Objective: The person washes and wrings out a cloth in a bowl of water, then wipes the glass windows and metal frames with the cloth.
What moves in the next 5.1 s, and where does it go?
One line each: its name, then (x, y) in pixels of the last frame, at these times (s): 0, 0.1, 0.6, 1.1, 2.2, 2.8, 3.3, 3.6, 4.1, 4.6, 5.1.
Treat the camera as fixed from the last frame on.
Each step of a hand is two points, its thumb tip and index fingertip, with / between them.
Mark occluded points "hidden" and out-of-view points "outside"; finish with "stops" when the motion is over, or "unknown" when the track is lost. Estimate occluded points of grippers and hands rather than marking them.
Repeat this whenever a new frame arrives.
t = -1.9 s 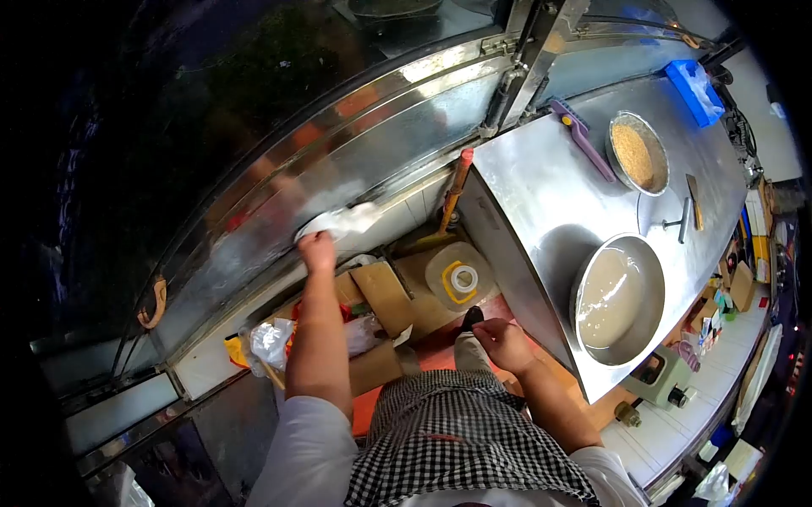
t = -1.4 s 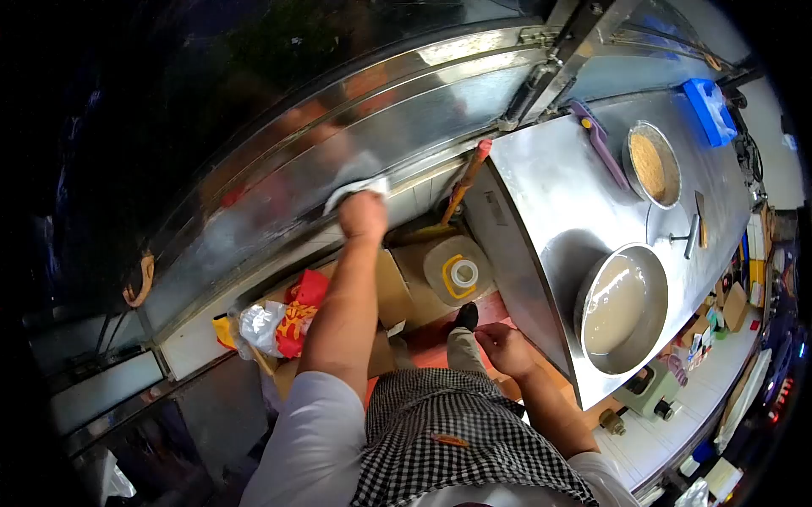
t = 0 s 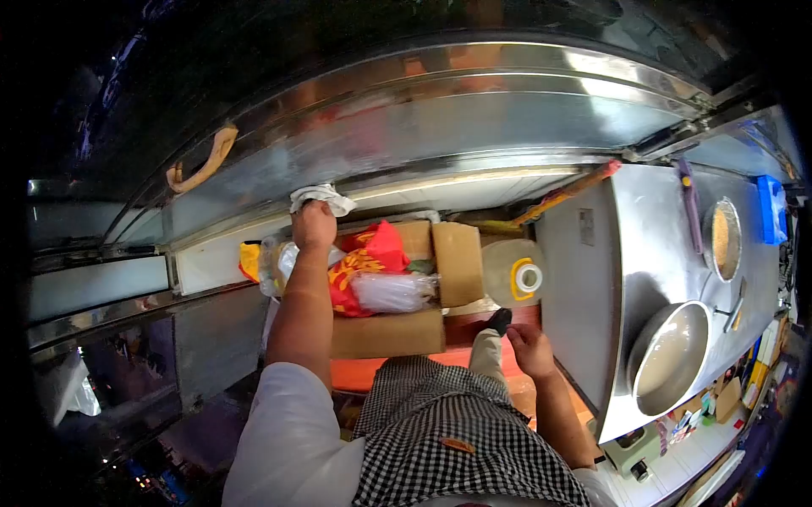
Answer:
white cleaning cloth: (322, 198) (303, 204) (294, 202) (391, 173) (466, 131) (560, 137) (568, 158) (534, 201) (450, 294) (378, 312) (329, 136)
left hand: (324, 204)/(323, 207) (302, 210)/(301, 211) (308, 213)/(308, 213) (385, 167)/(383, 166) (458, 135)/(463, 131) (558, 134)/(555, 132) (562, 154)/(555, 155) (522, 208)/(521, 200) (461, 308)/(456, 291) (364, 329)/(352, 306) (359, 358)/(358, 356)
right hand: (511, 331)/(510, 328) (489, 332)/(489, 329) (435, 340)/(439, 337) (474, 357)/(476, 353) (513, 358)/(515, 353) (537, 362)/(537, 356) (552, 363)/(550, 357) (551, 339)/(547, 332) (469, 287)/(449, 283) (392, 285)/(387, 288) (336, 160)/(327, 150)

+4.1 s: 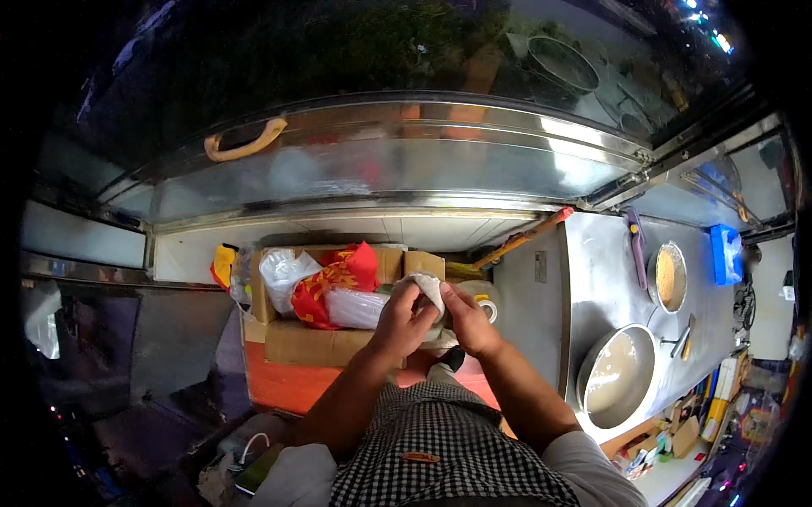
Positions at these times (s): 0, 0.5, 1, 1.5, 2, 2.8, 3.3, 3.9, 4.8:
white cleaning cloth: (428, 292) (364, 303) (353, 151) (317, 169) (317, 186) (254, 174) (254, 183) (219, 166) (225, 173)
left hand: (436, 302)/(434, 288) (351, 313)/(343, 294) (328, 359)/(327, 359) (319, 375)/(321, 375) (298, 368)/(299, 368) (286, 392)/(287, 394) (292, 416)/(297, 416) (242, 398)/(245, 398) (252, 419)/(256, 420)
right hand: (444, 287)/(425, 287) (379, 282)/(371, 287) (352, 172)/(348, 162) (327, 182)/(322, 169) (327, 189)/(326, 184) (267, 173)/(266, 174) (268, 186)/(269, 183) (224, 176)/(223, 173) (230, 173)/(230, 172)

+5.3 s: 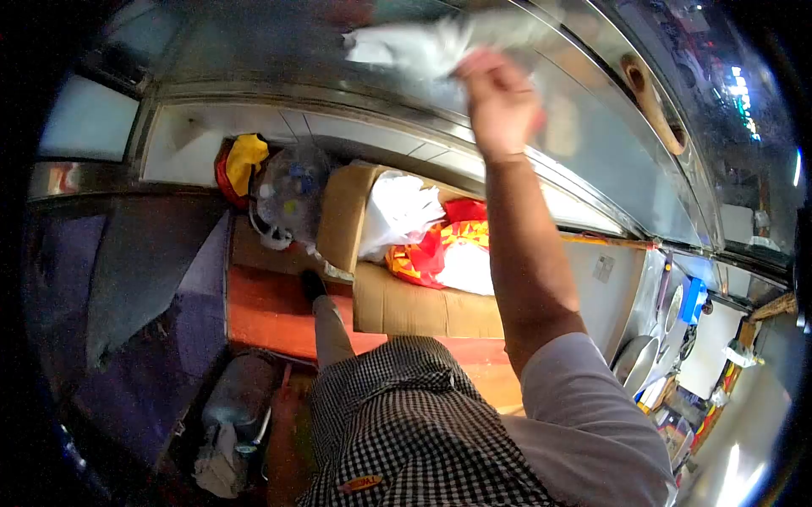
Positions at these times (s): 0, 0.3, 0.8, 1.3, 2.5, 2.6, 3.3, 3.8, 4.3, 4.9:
white cleaning cloth: (421, 47) (438, 60) (386, 55) hidden (265, 81) (242, 82) (168, 85) (249, 90) (423, 133) (419, 64)
left hand: (291, 381)/(294, 380) (242, 375)/(245, 374) (240, 362)/(241, 365) (245, 377)/(247, 382) (246, 353)/(249, 357) (244, 354)/(249, 360) (243, 368)/(246, 371) (257, 364)/(262, 367) (266, 369)/(267, 369) (258, 360)/(257, 362)
right hand: (462, 65)/(459, 64) (468, 66)/(465, 60) (421, 39)/(419, 34) (401, 10)/(398, 0) (244, 113)/(244, 95) (224, 113)/(223, 95) (160, 120)/(159, 105) (257, 121)/(248, 102) (430, 148)/(434, 131) (466, 76)/(474, 71)

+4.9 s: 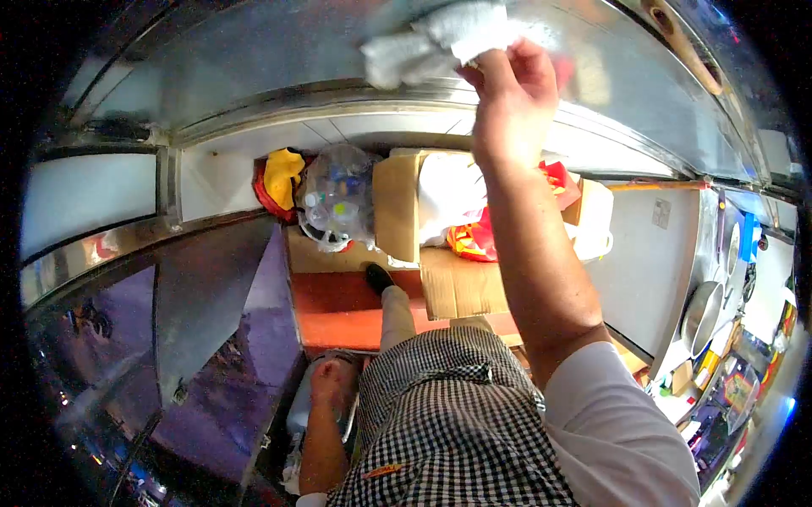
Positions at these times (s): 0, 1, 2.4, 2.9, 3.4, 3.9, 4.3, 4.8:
white cleaning cloth: (434, 44) (247, 46) (405, 256) (514, 315) (523, 353) (557, 404) (516, 377) (485, 407)
left hand: (336, 364)/(336, 365) (329, 372)/(330, 374) (377, 296)/(358, 270) (484, 316)/(484, 307) (488, 358)/(492, 336) (503, 386)/(485, 351) (490, 373)/(483, 350) (469, 426)/(475, 395)
right hand: (487, 46)/(493, 38) (261, 35)/(266, 25) (418, 256)/(418, 244) (546, 309)/(538, 295) (574, 351)/(561, 332) (580, 388)/(563, 384) (569, 375)/(551, 350) (517, 411)/(499, 374)

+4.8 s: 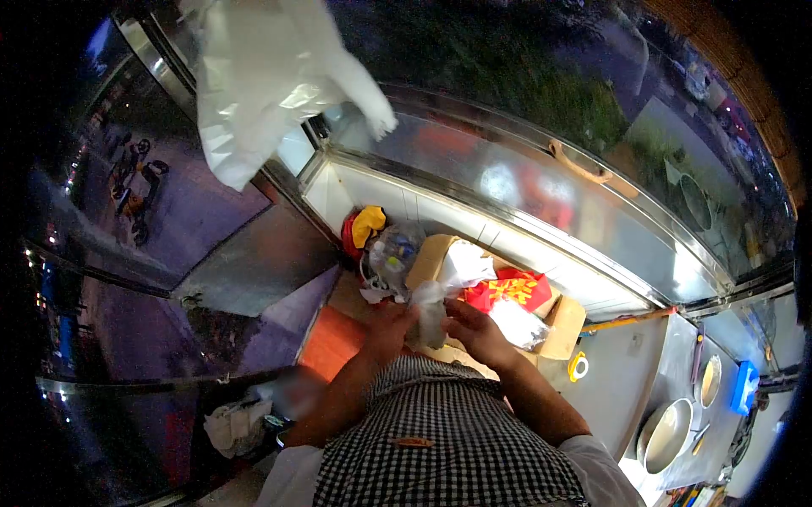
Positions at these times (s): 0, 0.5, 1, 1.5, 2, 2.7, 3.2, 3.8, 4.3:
white cleaning cloth: (429, 313) (367, 285) (356, 277) (344, 195) (356, 116) (351, 115) (363, 131) (388, 137) (350, 150)
left hand: (416, 306)/(426, 307) (358, 281)/(364, 275) (353, 279)/(361, 277) (337, 193)/(340, 193) (352, 112)/(345, 111) (350, 110)/(343, 108) (358, 126)/(354, 123) (385, 130)/(379, 127) (342, 142)/(339, 145)
right hand: (446, 323)/(444, 304) (370, 296)/(373, 285) (365, 279)/(368, 272) (399, 272)/(404, 271) (376, 261)/(385, 264) (379, 244)/(388, 246) (386, 272)/(394, 276) (388, 273)/(394, 276) (394, 283)/(403, 288)

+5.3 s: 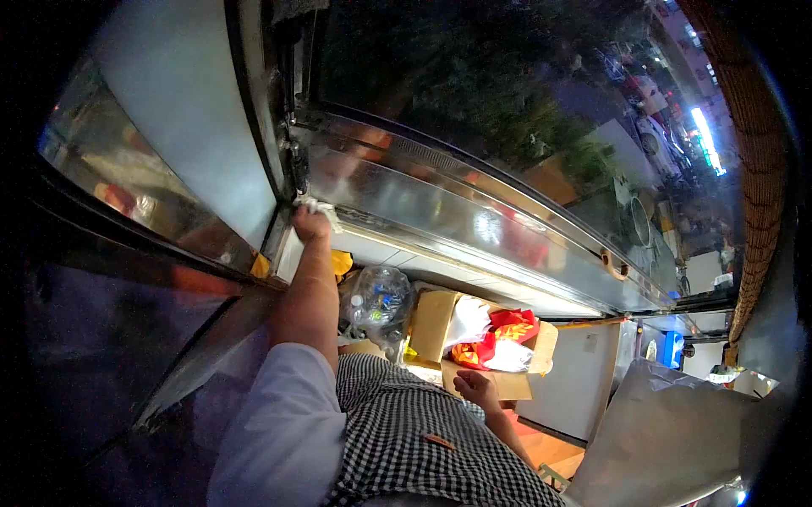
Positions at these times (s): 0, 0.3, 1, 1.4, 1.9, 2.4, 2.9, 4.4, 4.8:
white cleaning cloth: (320, 210) (384, 237) (357, 300) (339, 328) (293, 221) (272, 249) (317, 301) (437, 366) (434, 369)
left hand: (313, 208)/(307, 203) (383, 239)/(381, 233) (349, 297)/(354, 288) (328, 327)/(330, 316) (274, 386)/(274, 388) (275, 396)/(276, 398) (278, 390)/(280, 390) (438, 360)/(434, 348) (433, 360)/(428, 348)
right hand: (455, 379)/(458, 373) (441, 372)/(445, 366) (428, 349)/(430, 339) (341, 322)/(339, 301) (296, 226)/(300, 211) (278, 251)/(272, 244) (318, 293)/(311, 287) (451, 353)/(448, 342) (450, 376)/(441, 359)

